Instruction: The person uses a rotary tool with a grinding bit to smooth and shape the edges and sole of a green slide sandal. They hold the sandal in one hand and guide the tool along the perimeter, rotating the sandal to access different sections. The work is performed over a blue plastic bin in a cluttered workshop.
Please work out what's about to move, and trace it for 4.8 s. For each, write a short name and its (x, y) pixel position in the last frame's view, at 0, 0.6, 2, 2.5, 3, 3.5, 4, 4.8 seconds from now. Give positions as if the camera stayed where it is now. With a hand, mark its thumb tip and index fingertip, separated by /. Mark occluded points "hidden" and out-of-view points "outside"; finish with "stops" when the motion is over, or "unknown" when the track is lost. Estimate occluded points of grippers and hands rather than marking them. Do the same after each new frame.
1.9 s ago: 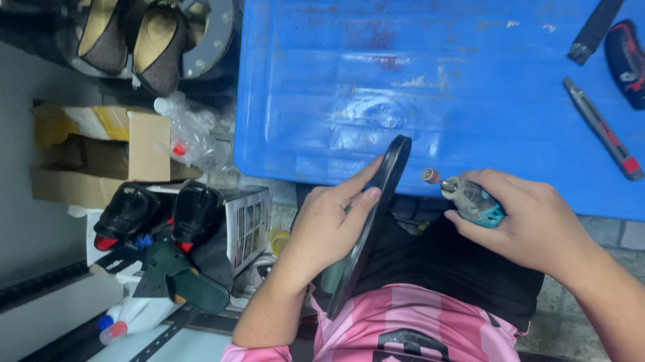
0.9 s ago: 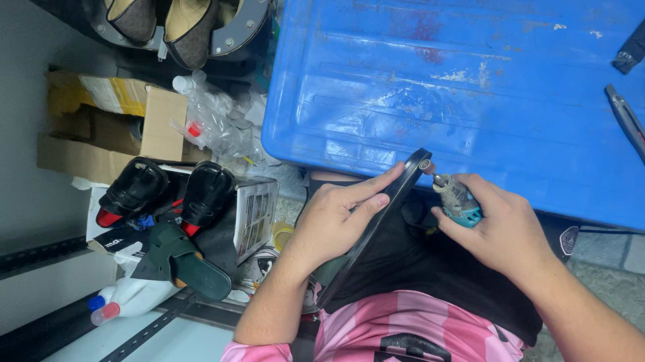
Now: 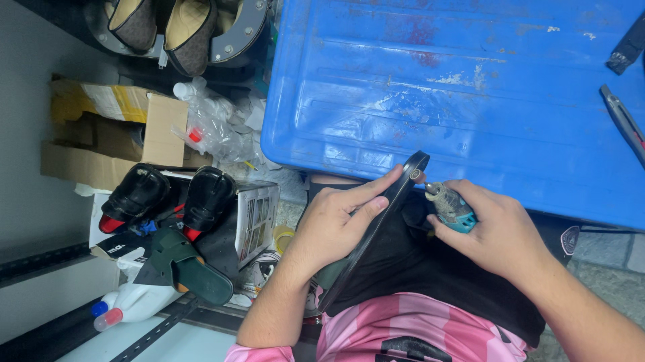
right hand: (432, 223)/(444, 186) (434, 222)/(443, 186) (434, 225)/(444, 188) (430, 231)/(438, 198) (440, 219)/(452, 182) (433, 228)/(442, 194) stops

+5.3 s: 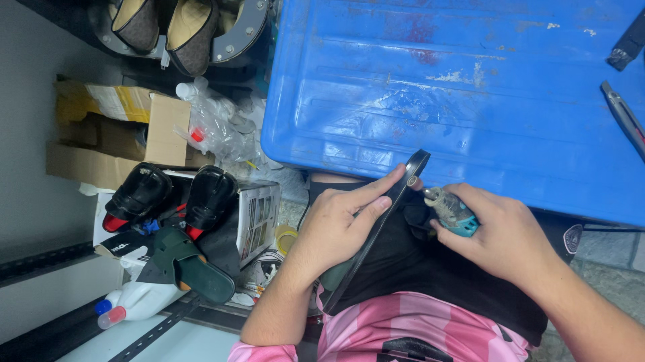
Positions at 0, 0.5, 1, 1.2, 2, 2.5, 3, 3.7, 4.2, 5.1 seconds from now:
left hand: (385, 203)/(400, 167) (391, 199)/(405, 161) (388, 202)/(401, 165) (388, 201)/(400, 166) (388, 200)/(403, 163) (388, 199)/(402, 162) (387, 198)/(404, 163) (386, 199)/(401, 164) (383, 202)/(398, 167) (392, 194)/(408, 156)
right hand: (435, 227)/(444, 190) (440, 225)/(450, 187) (435, 228)/(443, 192) (429, 236)/(437, 203) (440, 224)/(447, 188) (441, 224)/(449, 186) (436, 226)/(446, 191) (439, 225)/(447, 188) (442, 228)/(449, 191) (440, 232)/(446, 194)

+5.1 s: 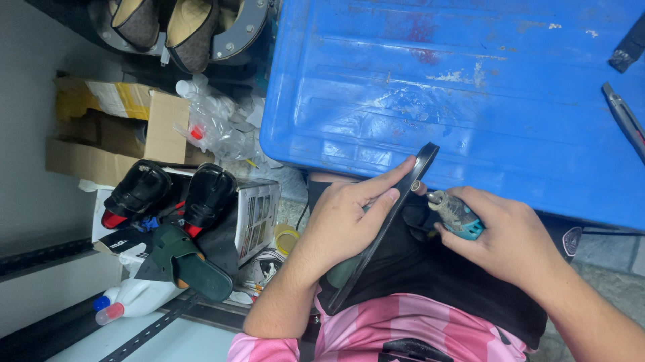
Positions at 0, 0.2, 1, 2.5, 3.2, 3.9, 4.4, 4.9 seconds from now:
teal rotary tool: (456, 214) (453, 216) (469, 208) (460, 214) (467, 207) (460, 214) stops
left hand: (394, 195)/(410, 156) (395, 195)/(410, 158) (400, 186)/(403, 171) (400, 189)/(403, 180) (401, 187)/(402, 179) (400, 187)/(404, 177) (404, 184)/(409, 174) (398, 188)/(402, 178)
right hand: (441, 233)/(448, 195) (439, 236)/(446, 200) (451, 225)/(460, 187) (444, 232)/(453, 193) (449, 224)/(461, 186) (443, 231)/(452, 195) (441, 238)/(448, 201) (442, 233)/(447, 196)

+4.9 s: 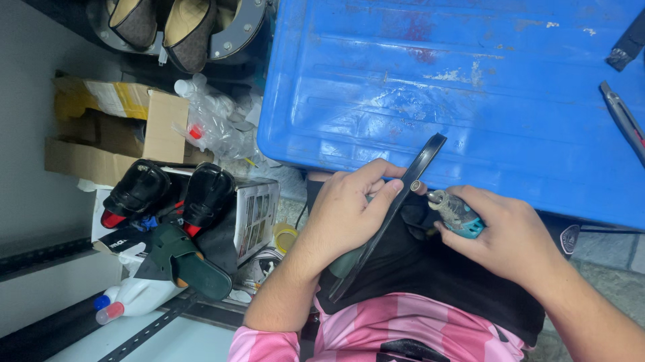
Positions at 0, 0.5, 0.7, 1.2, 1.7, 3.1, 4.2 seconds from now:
left hand: (397, 186)/(400, 176) (401, 179)/(406, 170) (398, 181)/(401, 173) (402, 180)/(405, 171) (399, 173)/(401, 161) stops

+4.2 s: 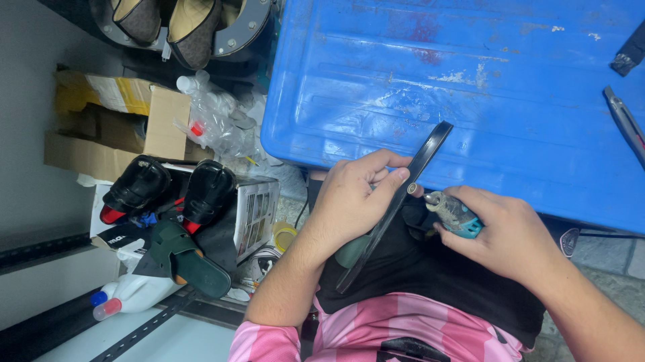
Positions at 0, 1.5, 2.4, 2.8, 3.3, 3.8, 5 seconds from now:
green slide sandal with black sole: (392, 209) (391, 209) (391, 208) (390, 208) (374, 246) (368, 225) (389, 214)
teal rotary tool: (453, 214) (444, 225) (455, 220) (469, 223) (466, 257) (464, 239) (443, 219)
left hand: (403, 176)/(407, 165) (404, 172)/(408, 163) (403, 169)/(406, 157) (389, 196)/(395, 157) (368, 258)/(354, 244) (355, 221)/(354, 219) (386, 200)/(383, 199)
right hand: (440, 233)/(446, 197) (436, 245)/(435, 208) (440, 240)/(443, 202) (444, 241)/(454, 206) (450, 274)/(448, 239) (444, 258)/(447, 219) (435, 240)/(435, 202)

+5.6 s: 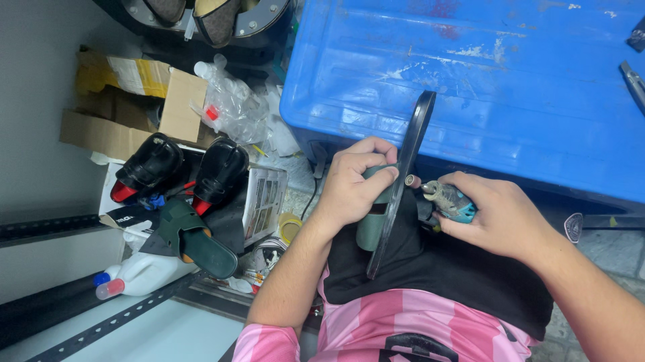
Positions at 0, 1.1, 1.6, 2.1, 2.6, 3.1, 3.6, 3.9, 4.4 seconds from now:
right hand: (439, 222)/(439, 187) (434, 223)/(433, 185) (441, 218)/(441, 182) (436, 223)/(436, 185) (441, 226)/(437, 193) (440, 221)/(439, 185) (438, 216)/(439, 180) (437, 233)/(430, 198) (433, 224)/(433, 190)

